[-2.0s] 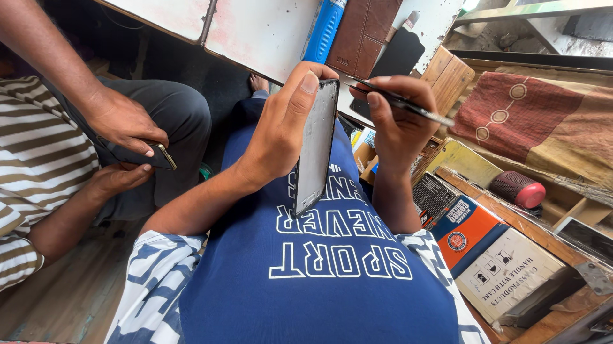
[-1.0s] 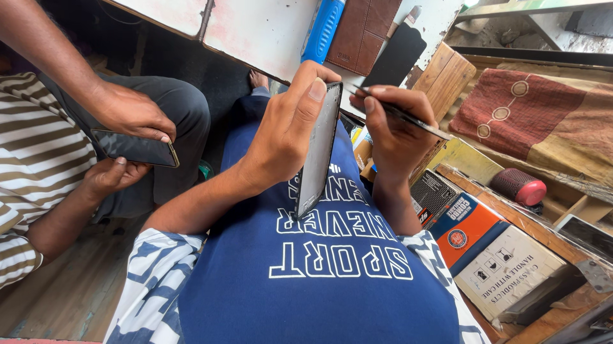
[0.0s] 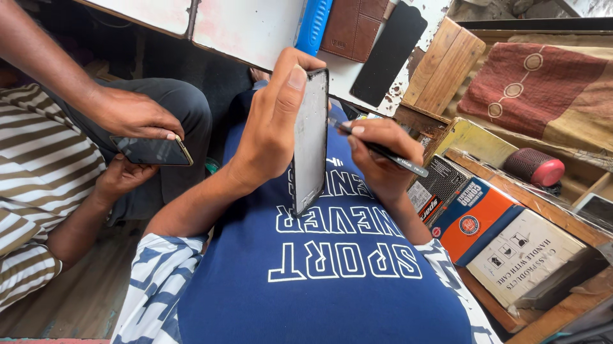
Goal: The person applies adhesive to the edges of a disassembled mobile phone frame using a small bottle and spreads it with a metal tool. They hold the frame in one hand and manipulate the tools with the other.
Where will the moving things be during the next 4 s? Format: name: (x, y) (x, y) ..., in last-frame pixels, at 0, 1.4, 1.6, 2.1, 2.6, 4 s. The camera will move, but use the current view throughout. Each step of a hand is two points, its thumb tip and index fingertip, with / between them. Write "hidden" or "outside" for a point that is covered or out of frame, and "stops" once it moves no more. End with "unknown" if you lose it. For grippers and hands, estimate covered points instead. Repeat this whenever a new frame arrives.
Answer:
disassembled phone frame: (309, 141) (288, 79) (291, 78) (291, 77) (289, 76) (306, 92)
black metal tweezers: (379, 149) (371, 153) (375, 151) (376, 149) (377, 147) (371, 106)
left hand: (291, 66)/(318, 63) (231, 58)/(305, 36) (233, 59)/(308, 39) (236, 59)/(309, 39) (229, 57)/(309, 37) (264, 52)/(315, 30)
right hand: (351, 139)/(358, 129) (343, 142)/(348, 134) (347, 139)/(354, 130) (348, 137)/(355, 130) (351, 135)/(359, 129) (345, 83)/(357, 80)

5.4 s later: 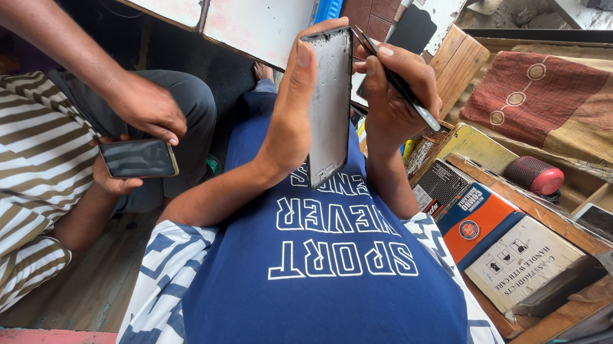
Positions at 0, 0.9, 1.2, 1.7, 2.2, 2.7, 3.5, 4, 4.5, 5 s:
disassembled phone frame: (329, 105) (329, 107) (329, 111) (333, 112) (332, 113) (336, 107) (330, 89) (333, 89) (337, 91) (340, 98)
black metal tweezers: (397, 81) (432, 76) (425, 70) (420, 69) (413, 73) (415, 78) (381, 132) (383, 137) (407, 125) (440, 74)
left hand: (300, 52)/(342, 27) (308, 47)/(347, 29) (306, 46)/(354, 35) (313, 53)/(356, 44) (314, 53)/(356, 41) (331, 72)/(345, 41) (311, 46)/(335, 14) (310, 41)/(342, 19) (318, 44)/(348, 14) (325, 51)/(356, 22)
right hand: (372, 61)/(386, 56) (404, 69)/(415, 50) (394, 59)/(408, 46) (382, 55)/(400, 45) (382, 58)/(397, 49) (379, 58)/(395, 52) (352, 109)/(366, 102) (354, 115)/(367, 109) (376, 110)/(388, 99) (407, 60)/(428, 45)

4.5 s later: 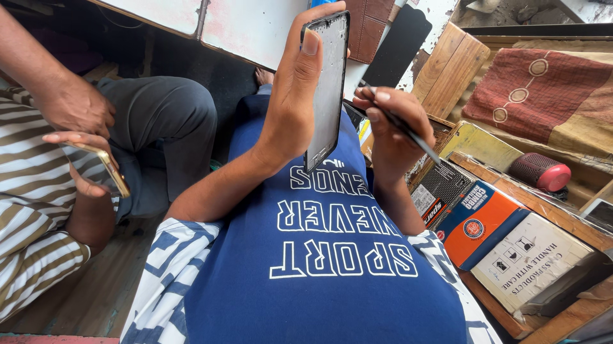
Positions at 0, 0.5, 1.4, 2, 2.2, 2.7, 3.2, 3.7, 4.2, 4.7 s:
disassembled phone frame: (328, 91) (331, 98) (323, 93) (308, 67) (297, 58) (297, 56) (295, 57) (296, 57) (292, 60) (287, 57)
black metal tweezers: (400, 123) (431, 71) (405, 85) (380, 119) (370, 137) (376, 130) (378, 129) (381, 129) (377, 135) (389, 123)
left hand: (306, 46)/(336, 15) (313, 52)/(345, 23) (310, 56)/(330, 16) (274, 30)/(310, 22) (261, 17)/outside (248, 24)/(299, 17) (236, 31)/(299, 25) (234, 29)/(299, 23) (225, 22)/(301, 21) (223, 25)/(293, 17)
right hand: (369, 110)/(381, 98) (397, 58)/(418, 43) (364, 67)/(383, 61) (341, 104)/(359, 100) (336, 119)/(350, 114) (344, 116)/(355, 111) (349, 112)/(359, 107) (349, 112)/(362, 107) (342, 120)/(361, 112) (356, 110)/(366, 109)

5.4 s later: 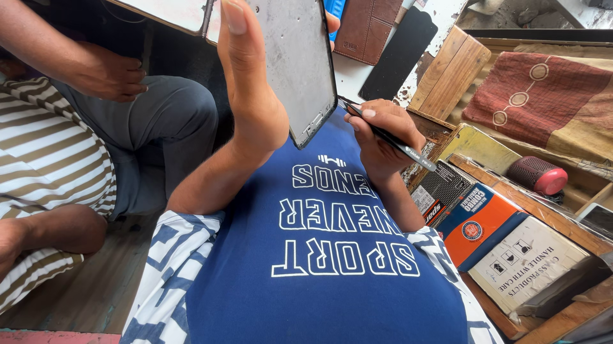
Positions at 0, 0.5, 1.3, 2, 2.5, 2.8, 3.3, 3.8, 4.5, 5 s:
disassembled phone frame: (296, 59) (296, 62) (290, 56) (288, 53) (299, 58) (306, 59) (319, 64) (322, 64) (328, 78) (327, 77)
black metal tweezers: (387, 136) (384, 139) (382, 135) (372, 141) (372, 160) (356, 164) (354, 168) (352, 165) (358, 156) (344, 155)
left hand: (224, 29)/(308, 25) (236, 45)/(296, 8) (231, 40)/outside (225, 38)/(292, 12) (224, 8)/(319, 15) outside/(331, 16) outside/(350, 22) outside/(357, 18) (303, 3)/(364, 32) (305, 4)/(361, 34)
right hand: (353, 120)/(370, 113) (352, 113)/(367, 116) (344, 107)/(359, 110) (338, 127)/(352, 123) (327, 150)/(342, 145) (311, 166)/(326, 151) (308, 168)/(320, 160) (305, 165)/(318, 153) (309, 170)/(320, 157) (299, 167)/(307, 149)

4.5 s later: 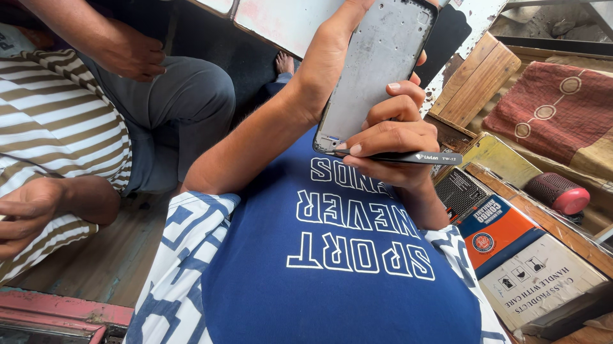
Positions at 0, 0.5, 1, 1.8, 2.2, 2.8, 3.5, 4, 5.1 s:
disassembled phone frame: (374, 72) (372, 72) (363, 85) (334, 146) (338, 146) (335, 146) (340, 147) stops
black metal tweezers: (395, 156) (382, 153) (363, 175) (373, 140) (377, 170) (400, 126) (408, 128) (413, 135) (419, 139)
left hand: outside/(418, 28) outside/(414, 29) (361, 11)/(418, 31) (343, 74)/(378, 89) (350, 83)/(380, 93) (349, 79)/(378, 97) (351, 81)/(382, 104) (352, 84)/(385, 102) (360, 81)/(394, 108)
right hand: (342, 164)/(355, 152) (333, 160)/(344, 142) (328, 158)/(319, 153) (347, 133)/(352, 128) (340, 149)/(344, 145) (382, 110)/(395, 109) (389, 112)/(405, 108) (398, 116)/(415, 116) (404, 119)/(422, 119)

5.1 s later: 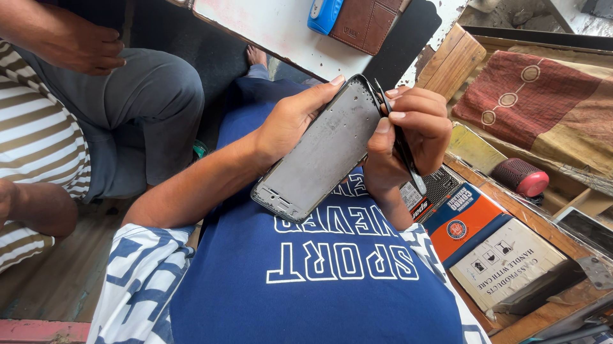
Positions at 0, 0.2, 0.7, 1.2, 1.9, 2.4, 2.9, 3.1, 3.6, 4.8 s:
black metal tweezers: (398, 138) (400, 139) (404, 145) (401, 140) (396, 139) (388, 128) (389, 128) (396, 140) (390, 124) (386, 145)
right hand: (383, 118)/(401, 117) (382, 119)/(402, 120) (389, 126)/(408, 125) (387, 120)/(403, 120) (380, 119)/(399, 120) (374, 115)/(390, 114) (375, 113)/(391, 111) (379, 117)/(401, 115) (371, 109)/(387, 107) (370, 113)/(383, 112)

